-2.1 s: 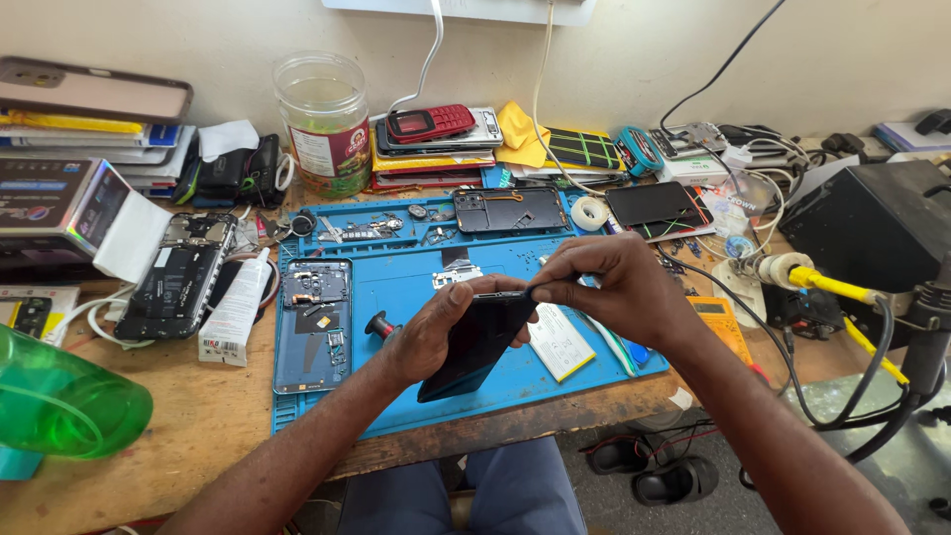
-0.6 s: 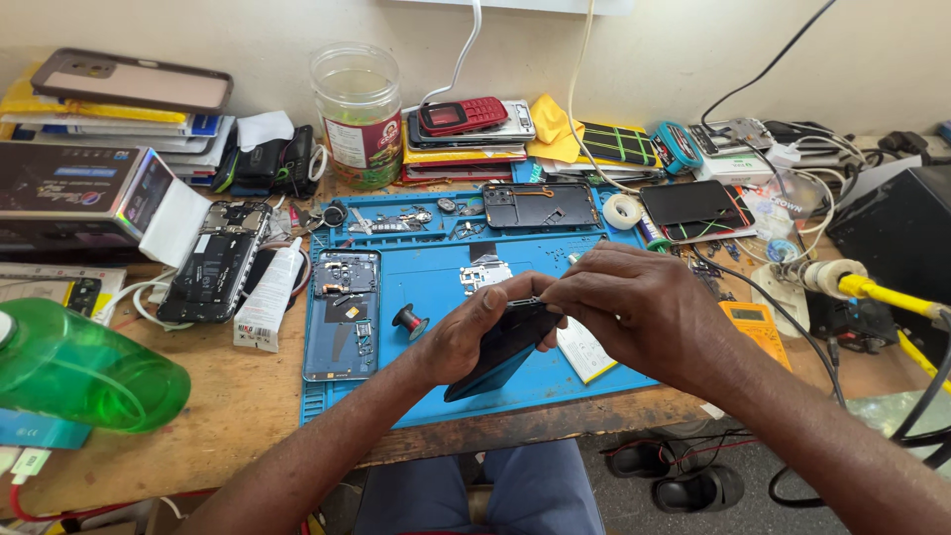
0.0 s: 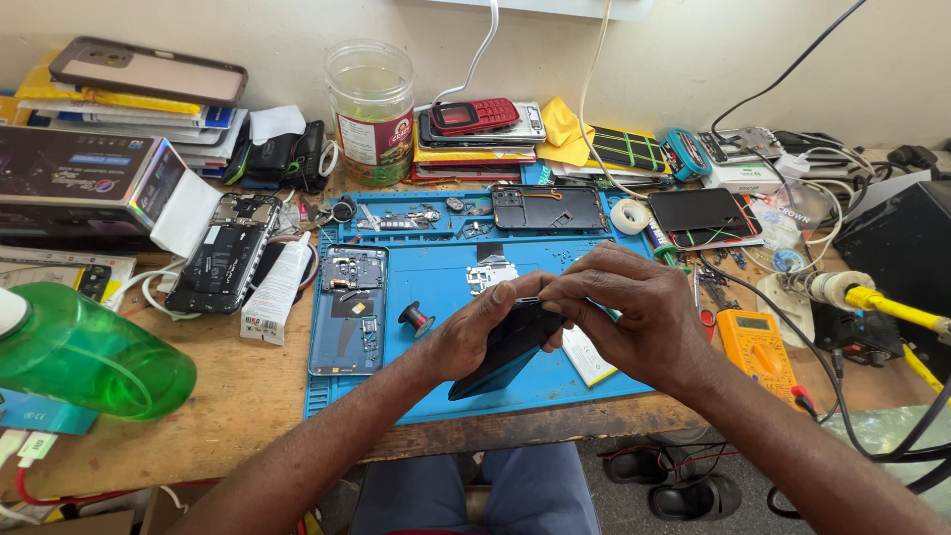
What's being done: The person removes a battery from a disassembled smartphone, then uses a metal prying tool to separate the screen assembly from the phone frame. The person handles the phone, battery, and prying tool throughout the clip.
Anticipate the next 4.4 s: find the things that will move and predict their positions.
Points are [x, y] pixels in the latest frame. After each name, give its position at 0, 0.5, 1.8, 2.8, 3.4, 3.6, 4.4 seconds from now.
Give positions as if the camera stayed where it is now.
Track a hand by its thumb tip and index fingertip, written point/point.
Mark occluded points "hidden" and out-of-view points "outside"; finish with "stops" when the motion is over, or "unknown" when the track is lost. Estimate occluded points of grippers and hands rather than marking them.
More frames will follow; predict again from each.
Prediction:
left hand: [501, 287]/[564, 317] [506, 281]/[577, 297] [505, 272]/[576, 293] [533, 286]/[585, 312] [518, 281]/[568, 328] [525, 283]/[569, 316] [469, 285]/[579, 296]
right hand: [557, 309]/[548, 292] [556, 308]/[539, 294] [563, 283]/[553, 264] [577, 300]/[564, 287] [565, 317]/[553, 314] [543, 331]/[537, 327] [512, 397]/[499, 389]

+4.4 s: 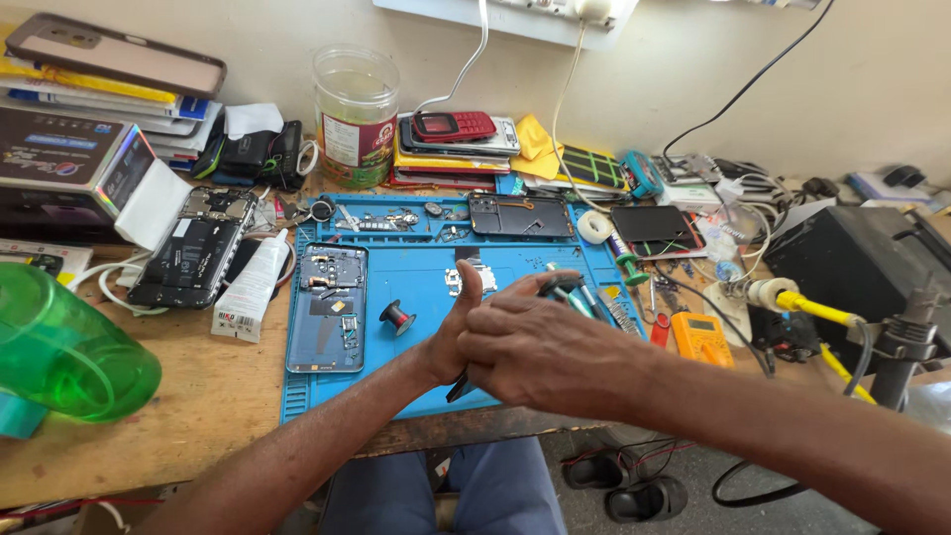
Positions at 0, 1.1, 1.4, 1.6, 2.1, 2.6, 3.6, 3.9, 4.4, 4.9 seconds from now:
black smartphone screen and frame: [505, 339] [502, 315] [496, 324] [500, 323] [501, 325] [507, 320] [506, 326] [506, 327] [501, 329] [509, 322]
small metal prying tool: hidden hidden hidden hidden hidden [581, 285] [548, 297] [547, 295] hidden hidden
left hand: [460, 277]/[559, 292] [508, 384]/[539, 265] [514, 302]/[546, 274] [512, 306]/[550, 281] [515, 304]/[553, 281] [514, 300]/[560, 278] [517, 303]/[560, 276] [517, 302]/[560, 276] [517, 306]/[560, 287] [513, 301]/[558, 280]
right hand: [501, 383]/[489, 376] [584, 277]/[562, 267] [561, 283]/[559, 273] [562, 288]/[555, 280] [567, 302]/[556, 288] [597, 299]/[595, 282] [560, 321]/[559, 300] [557, 325]/[555, 299] [563, 302]/[560, 287] [579, 312]/[576, 291]

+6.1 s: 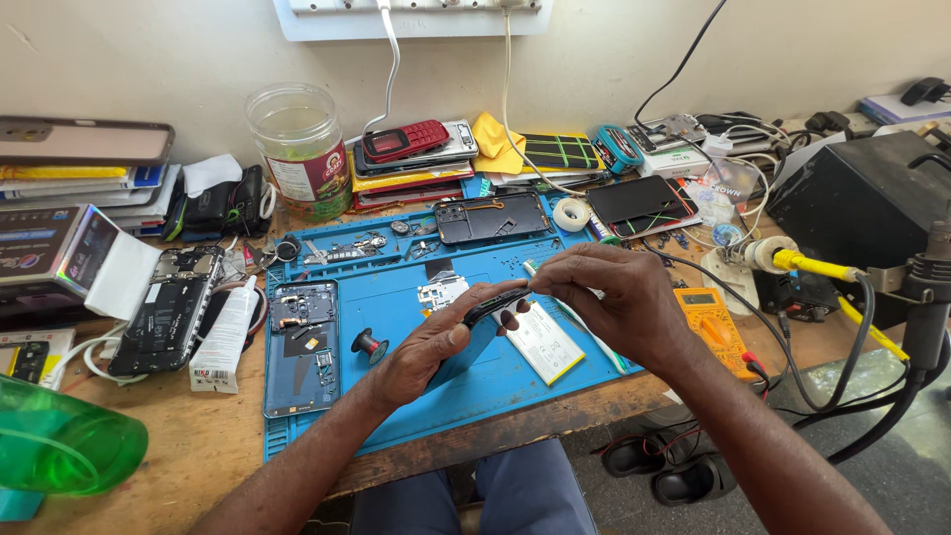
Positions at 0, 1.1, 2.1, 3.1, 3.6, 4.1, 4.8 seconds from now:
black smartphone screen and frame: [473, 336] [469, 340] [475, 347] [478, 323] [462, 316] stops
small metal prying tool: [530, 287] [531, 291] [540, 295] [534, 306] [553, 284] [529, 305] [484, 295]
left hand: [460, 328]/[514, 287] [455, 326]/[514, 292] [471, 332]/[522, 298] [518, 343]/[472, 274] [499, 327]/[445, 270] [498, 327]/[443, 286] [485, 309]/[432, 281]
right hand: [546, 289]/[540, 278] [541, 291]/[535, 278] [552, 299]/[545, 287] [522, 313]/[518, 298] [549, 290]/[548, 281] [519, 312]/[516, 298] [487, 307]/[486, 289]

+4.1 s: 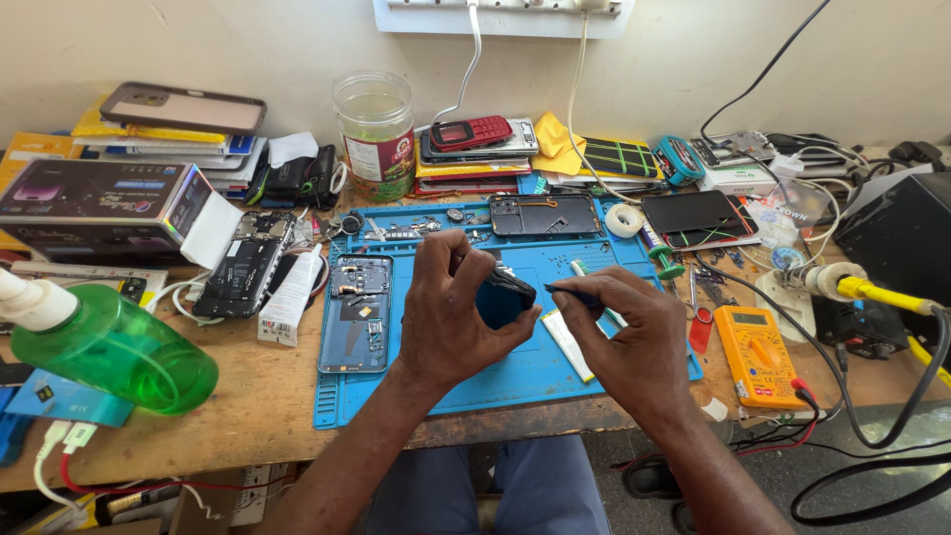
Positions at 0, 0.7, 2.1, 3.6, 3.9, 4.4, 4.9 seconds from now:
black smartphone screen and frame: [502, 300] [501, 293] [495, 269] [499, 273] [501, 276] [491, 266] [480, 295]
small metal prying tool: [571, 294] [529, 278] [505, 256] [502, 258] [511, 261] [509, 250] [508, 246]
left hand: [537, 313]/[490, 266] [527, 294]/[482, 260] [513, 283]/[470, 247] [523, 291]/[476, 254] [519, 286]/[475, 257] [508, 278]/[488, 248] [475, 242]/[524, 257]
right hand: [560, 301]/[559, 286] [531, 290]/[531, 273] [512, 283]/[514, 265] [508, 265]/[512, 256] [517, 268]/[533, 263] [516, 256]/[517, 244] [521, 251]/[518, 240]

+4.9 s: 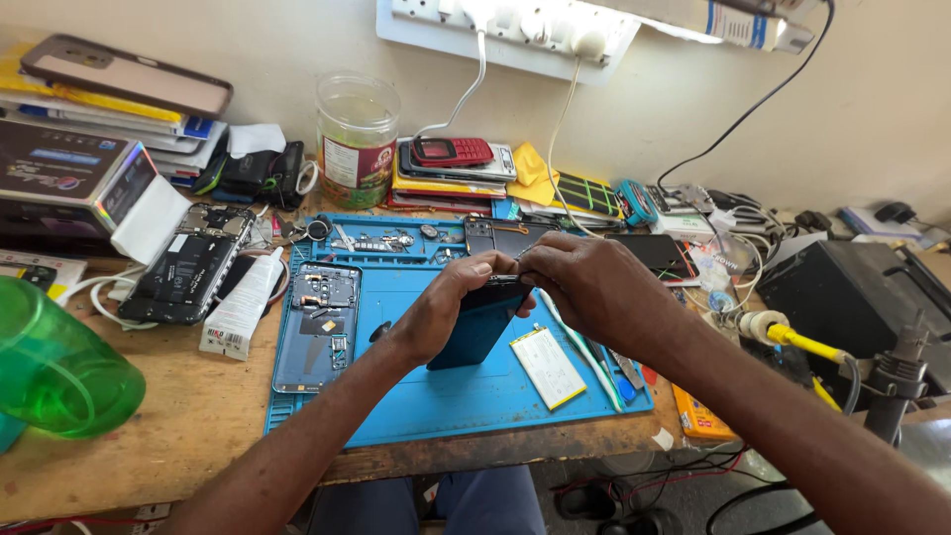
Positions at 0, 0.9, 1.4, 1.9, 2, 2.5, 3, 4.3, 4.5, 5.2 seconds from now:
black smartphone screen and frame: [481, 321] [474, 334] [474, 341] [487, 366] [501, 358] [503, 337] [502, 349] [488, 347] stops
small metal prying tool: [514, 276] [491, 299] hidden hidden hidden [508, 262] [525, 270] [522, 343] [538, 325] hidden
left hand: [484, 269]/[525, 287] [480, 267]/[520, 294] [481, 310]/[523, 284] [519, 338]/[539, 315] [509, 325]/[521, 307] [490, 323]/[534, 283] [500, 327]/[529, 280] [477, 327]/[522, 319] [474, 326]/[526, 330] [474, 327]/[525, 334]
right hand: [527, 283]/[524, 272] [509, 306]/[504, 291] [512, 311]/[506, 297] [499, 357]/[483, 357] [505, 347]/[481, 344] [507, 271]/[511, 250] [529, 268]/[534, 269] [537, 346]/[543, 339] [552, 341]/[550, 330] [551, 343]/[539, 329]

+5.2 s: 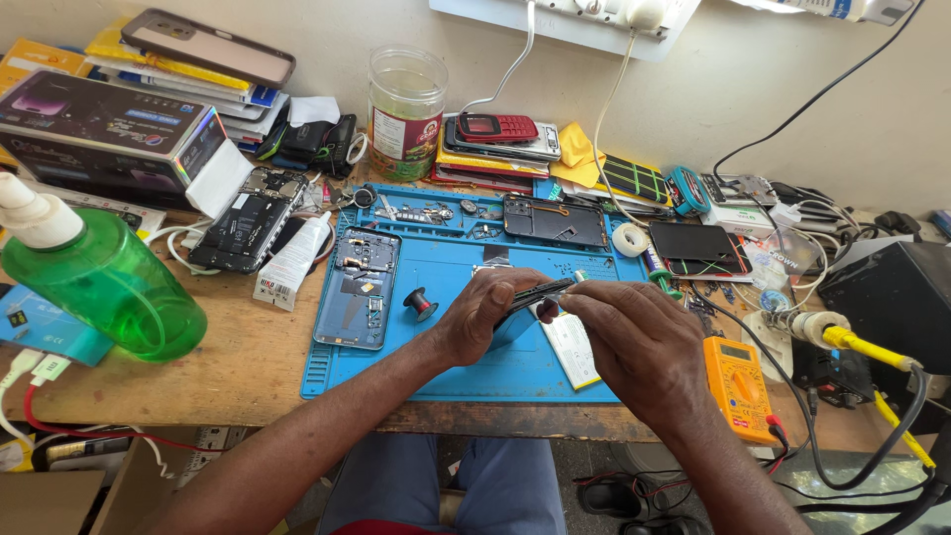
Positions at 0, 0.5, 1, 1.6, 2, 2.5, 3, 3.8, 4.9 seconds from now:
black smartphone screen and frame: [519, 315] [515, 317] [502, 322] [513, 322] [537, 315] [573, 329] [574, 331] [574, 328] [567, 323]
small metal prying tool: hidden hidden hidden hidden [566, 283] [590, 350] [562, 371] [578, 365] [595, 327]
left hand: [501, 291]/[554, 308] [500, 295]/[555, 305] [521, 275]/[553, 302] [531, 255]/[569, 256] [552, 269]/[563, 247] [591, 317]/[586, 294] [611, 328]/[599, 296] [607, 348]/[589, 255] [583, 331]/[591, 244]
right hand: [579, 314]/[567, 298] [562, 315]/[549, 303] [560, 304]/[542, 294] [555, 291]/[537, 285] [573, 320]/[562, 289] [602, 368]/[601, 354] [566, 381]/[563, 373] [584, 376]/[591, 367] [589, 361]/[605, 319]

